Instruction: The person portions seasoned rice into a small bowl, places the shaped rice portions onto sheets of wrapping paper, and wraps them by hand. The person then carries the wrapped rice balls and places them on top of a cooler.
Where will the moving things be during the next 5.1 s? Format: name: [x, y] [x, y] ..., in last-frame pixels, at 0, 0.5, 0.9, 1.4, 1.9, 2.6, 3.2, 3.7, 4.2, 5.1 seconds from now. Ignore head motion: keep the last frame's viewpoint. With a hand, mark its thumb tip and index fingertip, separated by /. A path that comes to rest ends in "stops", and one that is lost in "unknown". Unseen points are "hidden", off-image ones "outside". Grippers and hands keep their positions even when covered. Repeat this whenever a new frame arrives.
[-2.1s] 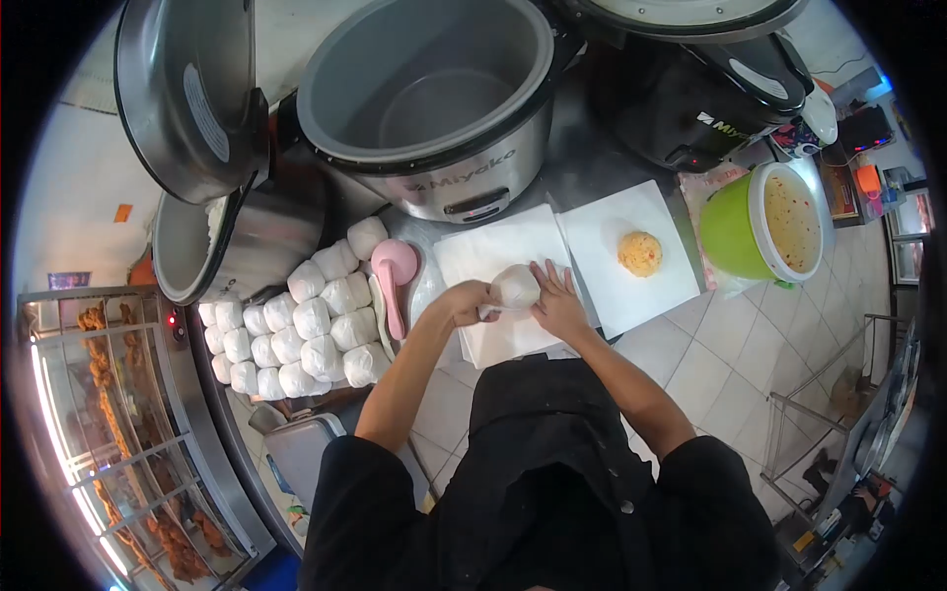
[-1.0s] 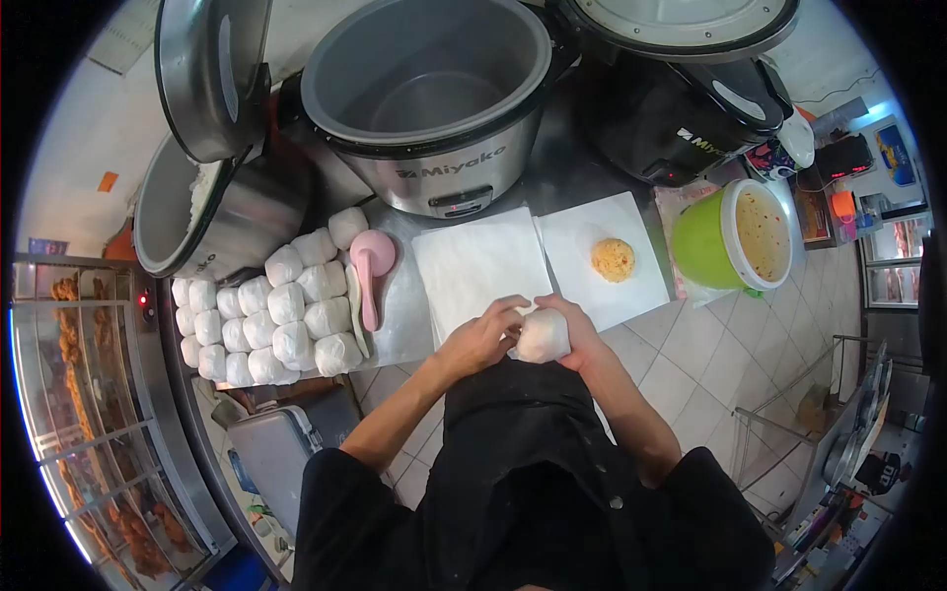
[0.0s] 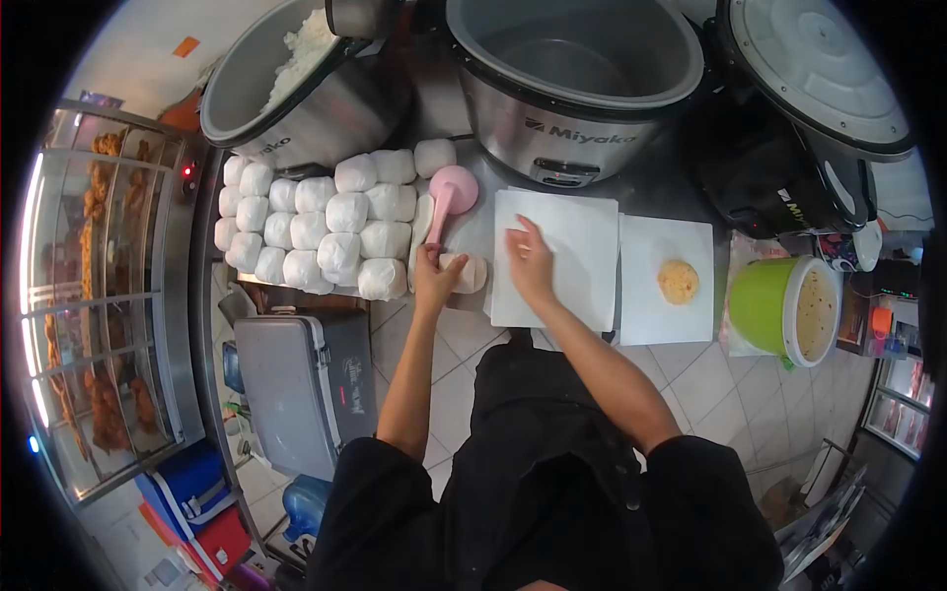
white wrapping paper sheet: [667, 281] [667, 281] [663, 279] [666, 281] [666, 280] [671, 276] [666, 268] [657, 265] [669, 263] [672, 267]
left hand: [460, 259]/[439, 247] [622, 345]/[627, 331] [643, 344]/[642, 342] [659, 333]/[658, 325] [653, 328]/[655, 319] [628, 276]/[617, 302] [638, 250]/[629, 255] [640, 245]/[643, 219] [685, 248]/[678, 241] [694, 269]/[698, 262]
right hand: [509, 238]/[519, 217] [735, 329]/[739, 314] [708, 335]/[709, 321] [702, 340]/[703, 319] [712, 324]/[713, 316] [679, 321]/[688, 292] [676, 318]/[688, 288] unknown

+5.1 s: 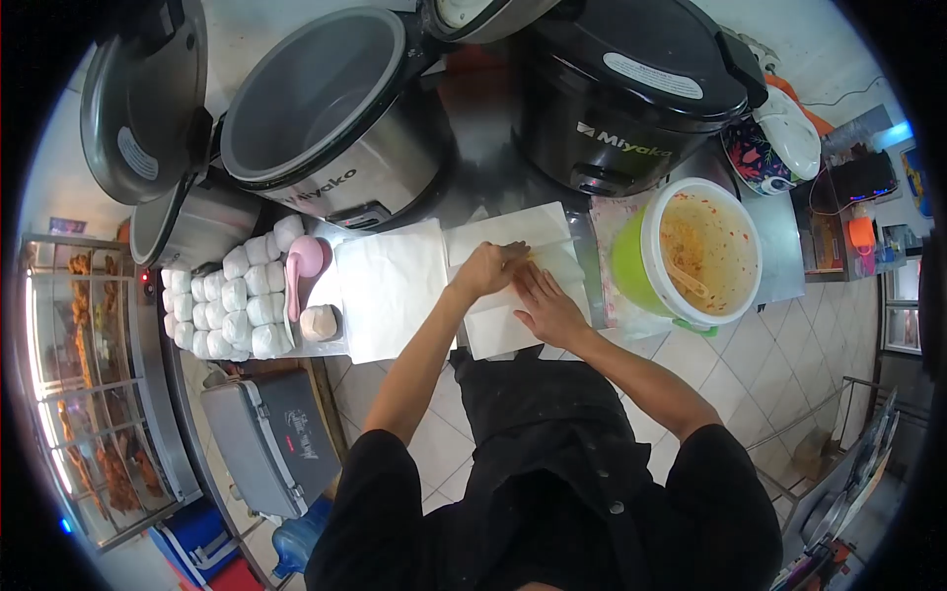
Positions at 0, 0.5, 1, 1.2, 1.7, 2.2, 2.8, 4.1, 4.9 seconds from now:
paper-wrapped rice ball: [320, 322] [320, 322] [320, 322] [320, 322] [320, 322] [320, 322] [320, 322] [320, 322] [343, 304]
seasoned rice ball: [522, 264] [522, 276] [535, 270] [535, 269] [519, 270] [520, 272] [513, 283] [338, 533] [253, 454]
white wrapping paper sheet: [516, 263] [516, 270] [525, 266] [528, 267] [519, 270] [520, 273] [512, 285] [353, 523] [259, 450]
left hand: [518, 260]/[526, 250] [532, 291]/[523, 254] [525, 289]/[532, 270] [523, 292]/[529, 275] [484, 273]/[473, 254] [492, 279]/[492, 276] [504, 306]/[510, 295] [339, 536]/[327, 538] [244, 451]/[257, 441]
right hand: [518, 314]/[520, 276] [535, 306]/[528, 286] [556, 292]/[547, 266] [555, 290]/[548, 275] [548, 264]/[549, 237] [542, 294]/[544, 263] [534, 293]/[529, 262] [328, 494]/[341, 501] [325, 301]/[363, 292]

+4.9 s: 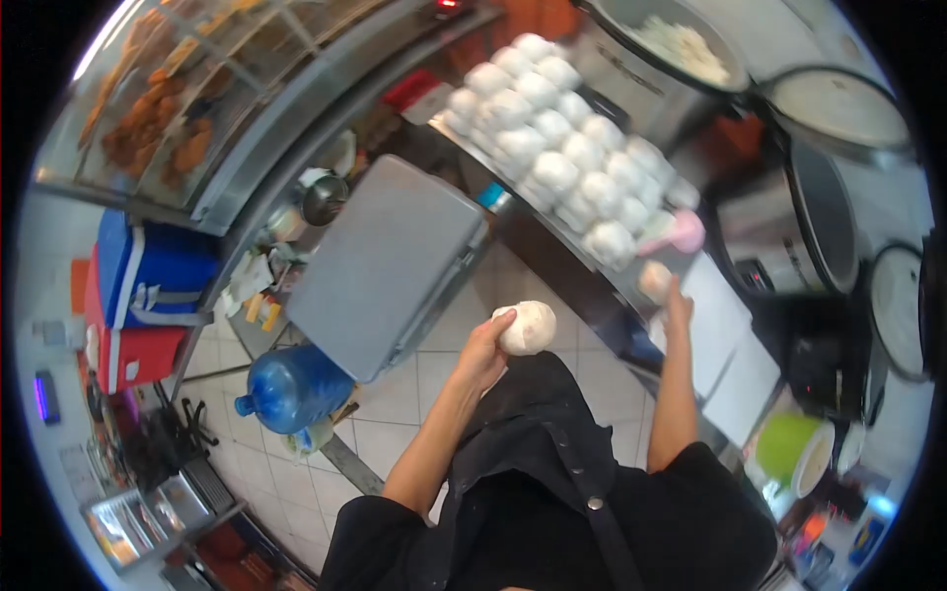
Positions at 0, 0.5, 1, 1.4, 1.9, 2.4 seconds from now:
paper-wrapped rice ball: [656, 281] [652, 273] [281, 285] [95, 306] [93, 316] [72, 332]
seasoned rice ball: [527, 328] [312, 324] [133, 330] [81, 331] [92, 332] [69, 346]
white wrapping paper sheet: [527, 328] [312, 324] [133, 330] [81, 331] [92, 332] [69, 346]
left hand: [511, 312]/[524, 311] [287, 331]/[300, 317] unknown
right hand: [671, 275]/[677, 293] [648, 257]/[648, 257] unknown

